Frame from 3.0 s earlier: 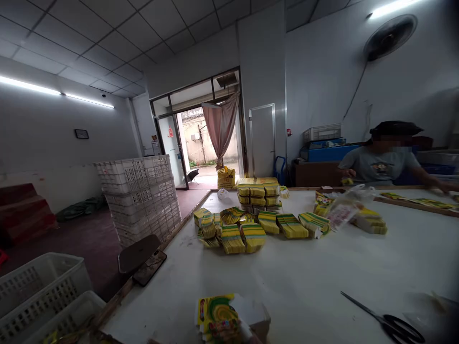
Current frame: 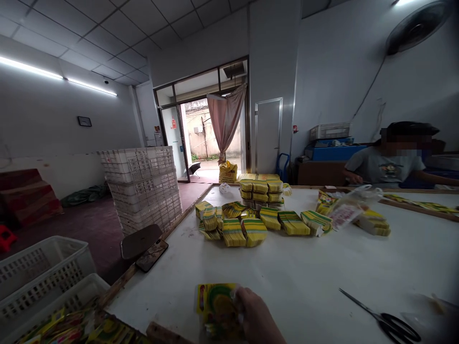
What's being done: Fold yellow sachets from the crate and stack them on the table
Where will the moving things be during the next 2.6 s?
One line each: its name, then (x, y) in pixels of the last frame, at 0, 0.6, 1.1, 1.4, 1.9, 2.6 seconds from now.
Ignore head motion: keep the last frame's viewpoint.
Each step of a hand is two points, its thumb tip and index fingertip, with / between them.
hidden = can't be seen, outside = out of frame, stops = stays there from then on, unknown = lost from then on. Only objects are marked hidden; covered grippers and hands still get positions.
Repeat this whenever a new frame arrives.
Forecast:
yellow carton sachet: (219, 301) (211, 338) outside outside outside outside
right hand: (248, 317)/(237, 306) (185, 342)/(186, 325) outside outside outside outside

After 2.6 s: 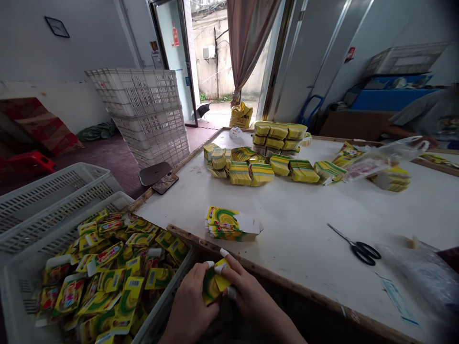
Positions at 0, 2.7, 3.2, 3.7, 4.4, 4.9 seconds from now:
yellow carton sachet: (231, 221) (214, 274) (221, 275) (210, 289) (155, 263) (135, 272)
yellow carton sachet: hidden (230, 222) (230, 222) (230, 222) (226, 221) (215, 235)
right hand: (227, 289)/(216, 271) (225, 282)/(225, 253) (222, 283)/(212, 262) (216, 302)/(203, 282) (233, 244)/(232, 228) (230, 250)/(231, 236)

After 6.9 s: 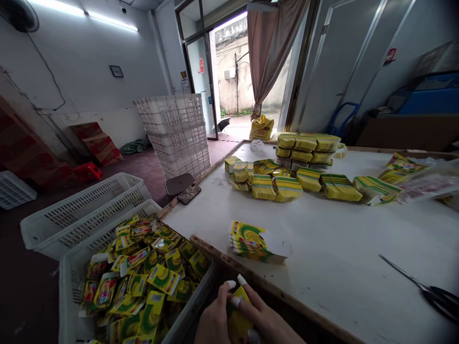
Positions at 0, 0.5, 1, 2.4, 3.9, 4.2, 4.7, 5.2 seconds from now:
yellow carton sachet: (240, 313) (216, 291) (141, 287) hidden hidden hidden hidden hidden
yellow carton sachet: (255, 239) (255, 239) (252, 235) (255, 317) (164, 278) stops
yellow carton sachet: hidden hidden hidden (257, 241) (250, 236) (249, 235) (205, 295) (227, 290)
left hand: (243, 335)/(234, 284) (219, 301)/(202, 267) (217, 294)/(200, 270) (256, 343)/(244, 294) (163, 283)/(178, 278) (208, 283)/(211, 279) (194, 287)/(214, 282) (213, 290)/(219, 289)
right hand: (245, 334)/(235, 303) (245, 301)/(245, 262) (265, 247)/(263, 231) (247, 305)/(239, 274) (267, 249)/(263, 234) (268, 247)/(263, 235) (218, 342)/(224, 308) (244, 310)/(251, 312)

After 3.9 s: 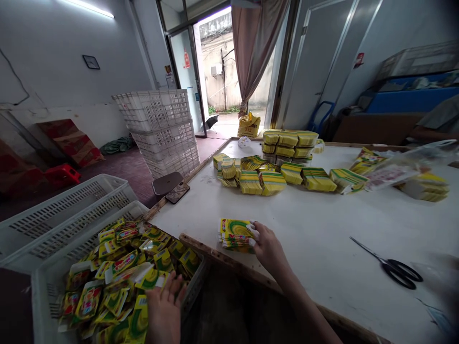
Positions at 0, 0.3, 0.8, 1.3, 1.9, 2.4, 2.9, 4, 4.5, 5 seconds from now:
yellow carton sachet: (238, 229) (236, 228) (194, 291) (216, 283) (230, 297) (232, 301) (225, 305) (220, 294) (211, 286) (152, 280)
left hand: (150, 284)/(167, 277) (197, 279)/(201, 275) (182, 284)/(202, 277) (201, 285)/(209, 283) (234, 317)/(222, 280) (233, 301)/(231, 286) unknown
right hand: (254, 240)/(250, 226) (255, 239)/(250, 227) (206, 334)/(213, 300) (232, 299)/(239, 301) (242, 298)/(243, 260) (234, 308)/(225, 276) (235, 319)/(221, 285) (234, 299)/(222, 278) (227, 275)/(217, 259) (255, 238)/(248, 227)

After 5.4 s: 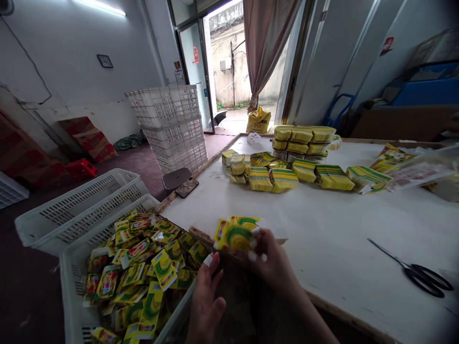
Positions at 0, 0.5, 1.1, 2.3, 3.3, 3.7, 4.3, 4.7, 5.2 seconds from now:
yellow carton sachet: (235, 236) (216, 272) (236, 293) (237, 303) (177, 250) stops
yellow carton sachet: hidden (253, 229) (253, 229) (253, 229) (222, 263) (218, 276) (240, 291) (249, 301) (240, 291)
left hand: (218, 298)/(211, 261) (206, 272)/(215, 264) (247, 321)/(240, 276) (243, 325)/(238, 289) (203, 284)/(211, 261) (213, 273)/(218, 270) (248, 330)/(242, 280) (251, 326)/(243, 284) (241, 306)/(230, 274)
right hand: (250, 253)/(252, 236) (224, 297)/(230, 280) (245, 295)/(237, 273) (254, 313)/(241, 312) (240, 278)/(239, 250) (227, 302)/(226, 280) (246, 308)/(234, 314) (243, 287)/(235, 267) (248, 295)/(233, 275)

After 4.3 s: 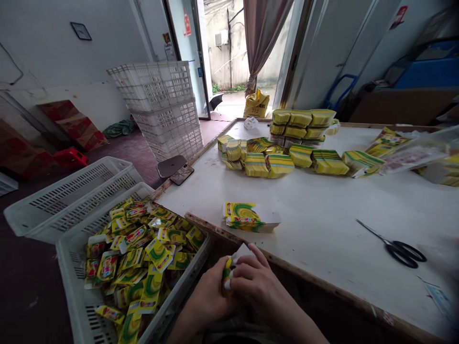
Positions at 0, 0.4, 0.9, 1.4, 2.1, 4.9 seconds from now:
yellow carton sachet: (234, 269) (242, 278) (234, 269) (233, 273) (175, 237) (175, 237)
yellow carton sachet: (247, 213) (247, 213) (247, 213) (247, 213) (245, 208) (241, 289)
left hand: (241, 302)/(236, 260) (243, 298)/(237, 263) (235, 281)/(225, 255) (237, 290)/(232, 259) (207, 255)/(208, 249) (241, 311)/(241, 271)
right hand: (239, 284)/(228, 289) (237, 266)/(230, 248) (242, 273)/(227, 255) (241, 287)/(235, 274) (256, 221)/(256, 206) (242, 279)/(245, 285)

